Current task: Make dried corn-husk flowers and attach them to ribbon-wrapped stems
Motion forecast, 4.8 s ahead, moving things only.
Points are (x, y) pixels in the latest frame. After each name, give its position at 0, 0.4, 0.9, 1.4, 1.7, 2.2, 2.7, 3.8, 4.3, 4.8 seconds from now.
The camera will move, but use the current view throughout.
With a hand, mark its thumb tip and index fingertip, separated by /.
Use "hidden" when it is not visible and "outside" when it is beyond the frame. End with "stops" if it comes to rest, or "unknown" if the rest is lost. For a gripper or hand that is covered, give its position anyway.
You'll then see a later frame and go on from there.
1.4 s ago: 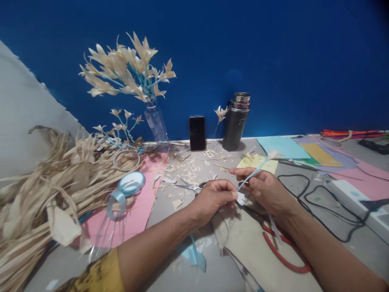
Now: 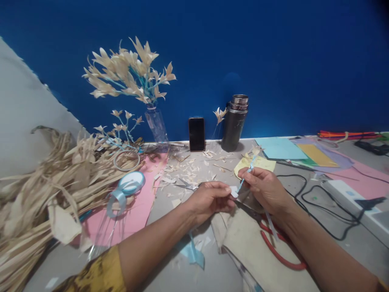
corn-husk flower with blue ribbon-wrapped stem: (249, 170) (244, 172) (243, 175) (261, 164) (256, 168) (249, 169) (244, 172) (235, 173) (234, 178) (233, 180)
small pale ribbon scrap: (234, 191) (236, 197) (237, 199) (237, 210) (219, 183) (213, 178) hidden hidden hidden hidden
left hand: (235, 191)/(230, 192) (239, 194)/(235, 197) (245, 195)/(234, 201) (244, 207)/(234, 209) (223, 179)/(218, 188) (215, 181)/(210, 178) (203, 178)/(207, 190) (223, 206)/(219, 212) (217, 195)/(214, 204) (227, 209)/(219, 218)
right hand: (242, 173)/(240, 175) (236, 180)/(239, 185) (236, 180)/(237, 184) (253, 167)/(251, 169) (250, 168)/(246, 171) (240, 174)/(238, 175) (237, 177)/(233, 177) (232, 170)/(233, 171) (237, 168)/(235, 170) (233, 172)/(232, 173)

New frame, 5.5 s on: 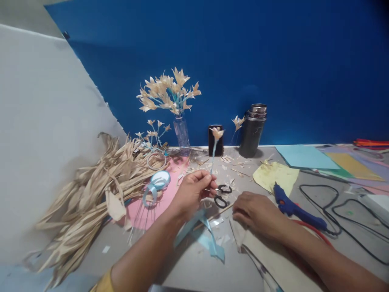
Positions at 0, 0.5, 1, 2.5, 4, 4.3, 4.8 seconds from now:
corn-husk flower with blue ribbon-wrapped stem: (214, 152) (234, 166) (148, 129) (206, 137) hidden (262, 154) (262, 154)
left hand: (218, 177)/(214, 182) (232, 190)/(230, 197) (160, 158)/(157, 160) (207, 158)/(207, 158) (258, 154)/(258, 160) (242, 156)/(250, 171) (229, 180)/(222, 186)
right hand: (234, 215)/(235, 219) (234, 212)/(225, 203) (252, 177)/(249, 182) (241, 192)/(242, 200) (254, 174)/(249, 183) (275, 164)/(252, 163) (261, 168)/(258, 171)

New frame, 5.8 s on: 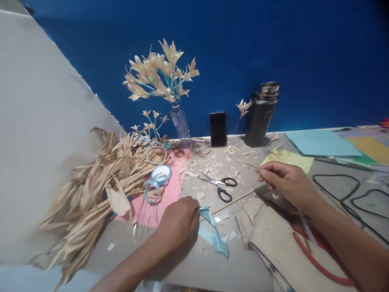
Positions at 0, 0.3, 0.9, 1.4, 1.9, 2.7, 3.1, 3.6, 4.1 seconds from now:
corn-husk flower on thin wire stem: (242, 114) (242, 114) (240, 115) (245, 119) (224, 164) (227, 187) (224, 197) (230, 183) (242, 174)
light blue ribbon strip: (202, 213) (185, 196) (193, 198) (199, 198) (213, 191) (213, 204) (210, 183) (212, 182) (219, 189)
left hand: (197, 212)/(197, 218) (192, 190)/(185, 200) (194, 189)/(193, 202) (212, 184)/(208, 190) (222, 176)/(216, 177) (228, 179)/(223, 187) (230, 183)/(223, 187) (230, 185)/(227, 190) (231, 191)/(233, 198)
right hand: (257, 169)/(258, 174) (268, 155)/(268, 163) (233, 134)/(236, 133) (240, 152)/(246, 167) (221, 185)/(230, 198) (223, 190)/(232, 203) (221, 201)/(234, 214) (227, 189)/(232, 195) (240, 178)/(240, 184)

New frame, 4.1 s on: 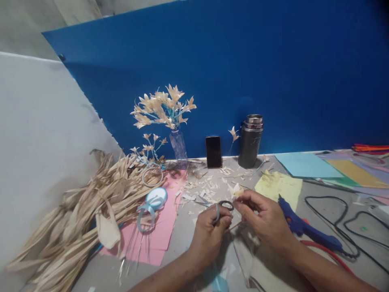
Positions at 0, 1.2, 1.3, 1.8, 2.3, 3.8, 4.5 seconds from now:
light blue ribbon strip: (217, 214) (209, 206) (207, 205) (212, 201) (219, 200) (239, 230) (253, 184)
blue hot glue gun: (301, 225) (301, 225) (301, 225) (301, 224) (296, 222) (299, 216) (297, 221)
left hand: (228, 217)/(231, 225) (226, 208)/(224, 214) (225, 205)/(221, 211) (231, 200)/(224, 207) (238, 197)/(232, 206) (239, 213)/(243, 232) (254, 188)/(254, 190)
right hand: (236, 202)/(236, 209) (233, 203)/(232, 203) (239, 202)/(243, 208) (323, 242)/(298, 225) (314, 233)/(296, 221) (247, 215)/(252, 230) (321, 239)/(298, 221)

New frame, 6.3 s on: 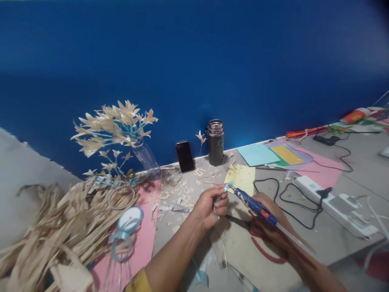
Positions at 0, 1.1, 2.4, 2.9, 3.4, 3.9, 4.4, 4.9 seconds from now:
light blue ribbon strip: (220, 195) (212, 188) (227, 187) (228, 187) (228, 187) (176, 184) (182, 239) (186, 233)
blue hot glue gun: (255, 206) (260, 193) (256, 196) (254, 193) (252, 191) (253, 200) (249, 207) (249, 207)
left hand: (227, 193)/(225, 189) (211, 192)/(209, 175) (224, 187)/(227, 182) (223, 189)/(226, 185) (223, 188)/(225, 184) (183, 181)/(182, 177) (186, 228)/(182, 230) (188, 220)/(187, 219)
right hand: (251, 211)/(251, 210) (265, 198)/(260, 198) (254, 200)/(257, 204) unknown

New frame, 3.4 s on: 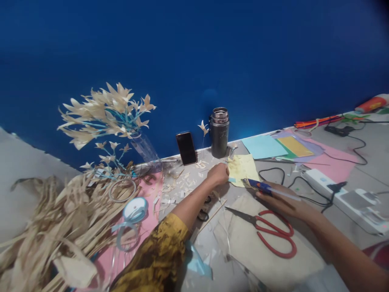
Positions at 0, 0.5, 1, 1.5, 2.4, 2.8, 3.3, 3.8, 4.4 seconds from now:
corn-husk flower on thin wire stem: hidden hidden hidden (209, 207) (196, 214) (196, 215) (195, 219) (194, 220) (194, 223)
light blue ribbon strip: (232, 180) (178, 178) (185, 235) (189, 229) (190, 232) (193, 237) (197, 235) (201, 236) (199, 241)
blue hot glue gun: (260, 187) (261, 195) (259, 203) stops
left hand: (226, 181)/(229, 177) (185, 176)/(184, 171) (189, 224)/(185, 225) (191, 217)/(190, 214) (192, 216)/(191, 215) (189, 217)/(189, 220) (195, 221)/(189, 218) (193, 218)/(193, 219) (193, 221)/(190, 224)
right hand: (261, 193)/(258, 193) (267, 193)/(263, 192) (229, 218)/(235, 229) (214, 227)/(216, 232) (200, 234)/(202, 240) (200, 234)/(203, 242) (199, 236)/(200, 238) (200, 233)/(201, 242) (200, 238)/(202, 248)

